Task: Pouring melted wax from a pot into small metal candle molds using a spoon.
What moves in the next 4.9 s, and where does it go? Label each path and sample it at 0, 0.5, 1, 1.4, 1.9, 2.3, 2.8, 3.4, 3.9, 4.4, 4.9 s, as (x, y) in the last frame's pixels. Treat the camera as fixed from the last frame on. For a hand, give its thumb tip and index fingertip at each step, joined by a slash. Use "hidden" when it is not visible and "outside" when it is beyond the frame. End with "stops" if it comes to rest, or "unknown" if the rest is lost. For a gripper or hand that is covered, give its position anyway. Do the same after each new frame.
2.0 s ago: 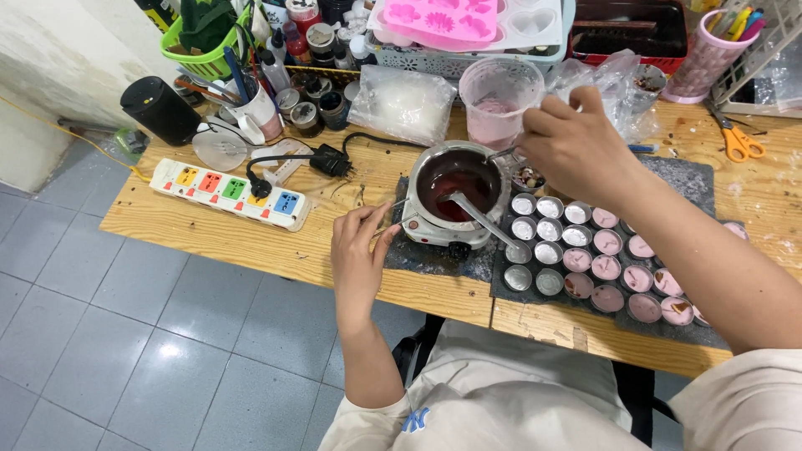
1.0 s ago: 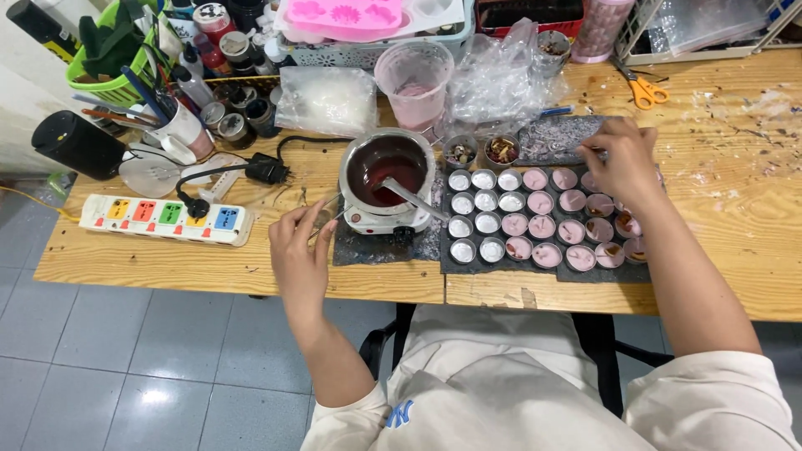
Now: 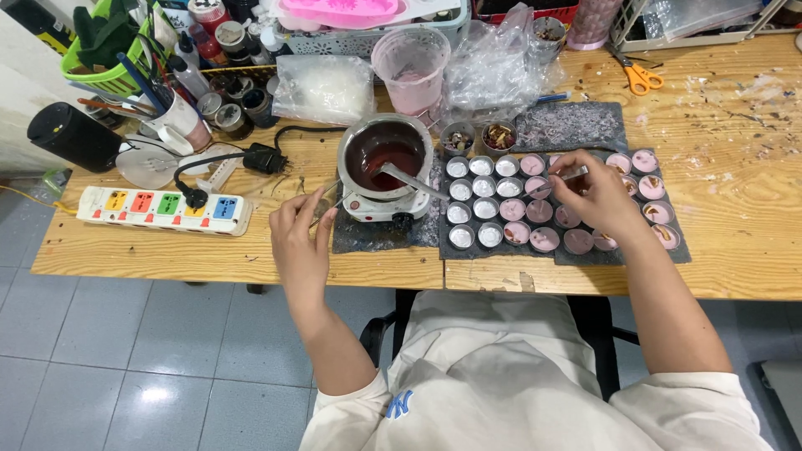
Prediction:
metal spoon: (412, 180) (412, 180) (412, 180) (412, 180) (412, 180) (412, 180) (406, 152) (410, 133) (400, 151) (395, 150) (401, 154)
metal tweezers: (561, 178) (567, 179) (455, 127) (406, 149) (474, 186) (452, 207) stops
metal tealight cup: (513, 209) (513, 209) (409, 143) (389, 163) (376, 164) stops
right hand: (550, 185)/(557, 172) (563, 180)/(567, 168) (465, 124)/(466, 115) (427, 150)/(428, 136) (492, 200)/(506, 201) (458, 210)/(470, 185) (413, 132)/(414, 128) (421, 124)/(422, 125) (418, 154)/(409, 148) (414, 166)/(400, 155) (424, 163)/(409, 156)

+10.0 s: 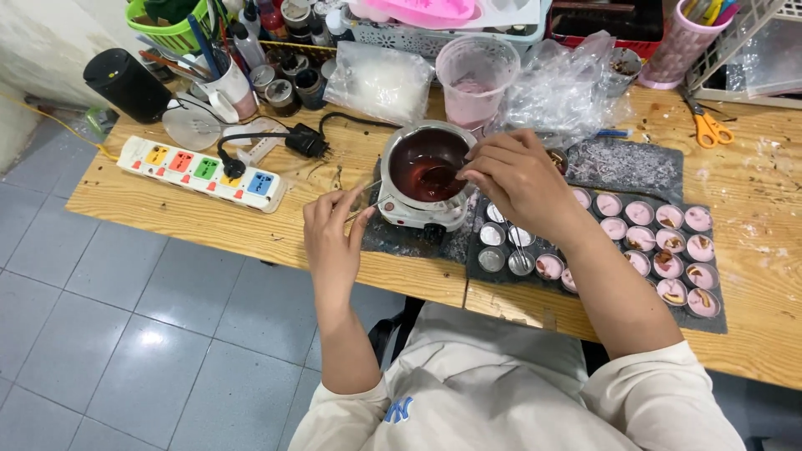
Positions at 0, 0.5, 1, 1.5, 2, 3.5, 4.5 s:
metal spoon: (455, 173) (462, 167) (463, 152) (459, 159) (465, 161) (475, 161) (475, 161)
metal tweezers: (519, 244) (519, 244) (519, 244) (519, 244) (519, 244) (539, 157) (467, 147)
right hand: (468, 181)/(465, 175) (472, 173)/(473, 167) (478, 162)/(477, 155) (471, 163)/(470, 160) (502, 131)/(486, 144) (544, 187)/(555, 182) (476, 151)/(488, 147)

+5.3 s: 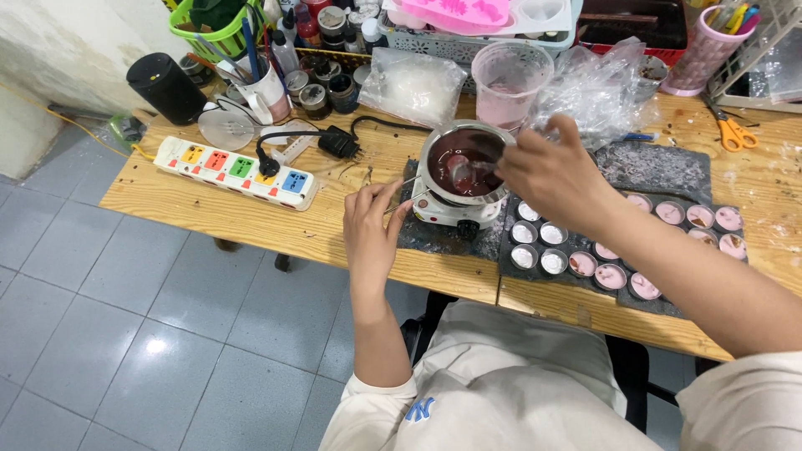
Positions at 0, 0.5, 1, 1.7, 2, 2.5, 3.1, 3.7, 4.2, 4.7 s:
metal tweezers: (493, 167) (542, 197) (550, 199) (557, 185) (608, 186) (623, 228) (620, 233) (651, 200) (609, 206) (578, 214)
metal tealight cup: (462, 173) (497, 185) (502, 179) (507, 172) (554, 176) (589, 237) (583, 241) stops
right hand: (509, 176)/(507, 172) (552, 206)/(561, 206) (556, 204)/(564, 203) (570, 197)/(575, 196) (622, 202)/(631, 203) (629, 238)/(633, 232) (631, 239)/(635, 238) (638, 212)/(647, 199) (602, 210)/(610, 212) (579, 205)/(589, 185)

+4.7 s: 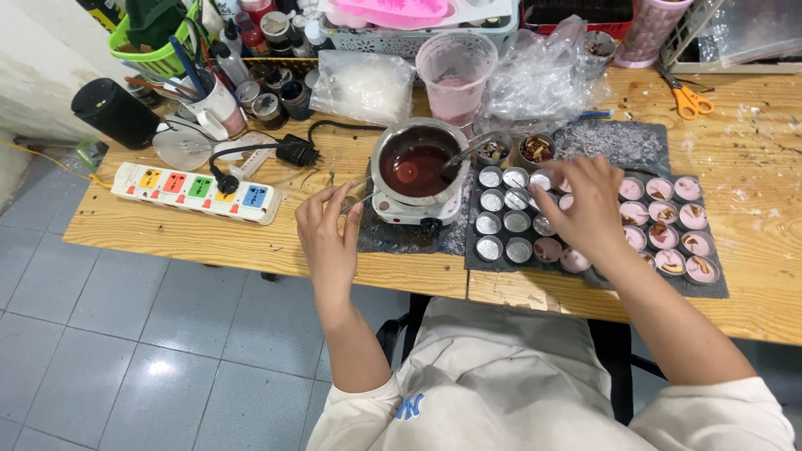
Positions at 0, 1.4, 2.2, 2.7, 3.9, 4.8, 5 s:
metal spoon: (467, 150) (436, 162) (434, 158) (435, 161) (438, 158) (449, 158) (441, 156)
metal tweezers: (529, 200) (508, 203) stops
right hand: (534, 190)/(542, 169) (456, 166)/(449, 164) (451, 160)/(441, 156) (452, 162)/(444, 161) (459, 147)/(454, 150) (465, 145)/(464, 149) (452, 159)/(446, 154)

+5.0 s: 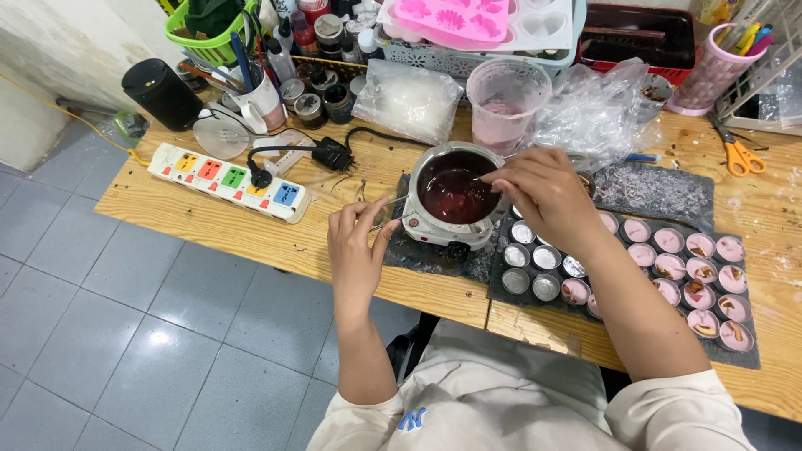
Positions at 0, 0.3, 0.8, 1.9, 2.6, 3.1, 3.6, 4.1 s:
metal spoon: (484, 182) (499, 177) (479, 172) (504, 180) (491, 173) (489, 174) (497, 175) (496, 168)
right hand: (496, 186)/(489, 181) (517, 173)/(515, 170) (493, 186)/(489, 177) (514, 164)/(506, 174) (520, 165)/(512, 171) (515, 165)/(510, 168) (546, 137)/(527, 153) (523, 157)/(516, 162)

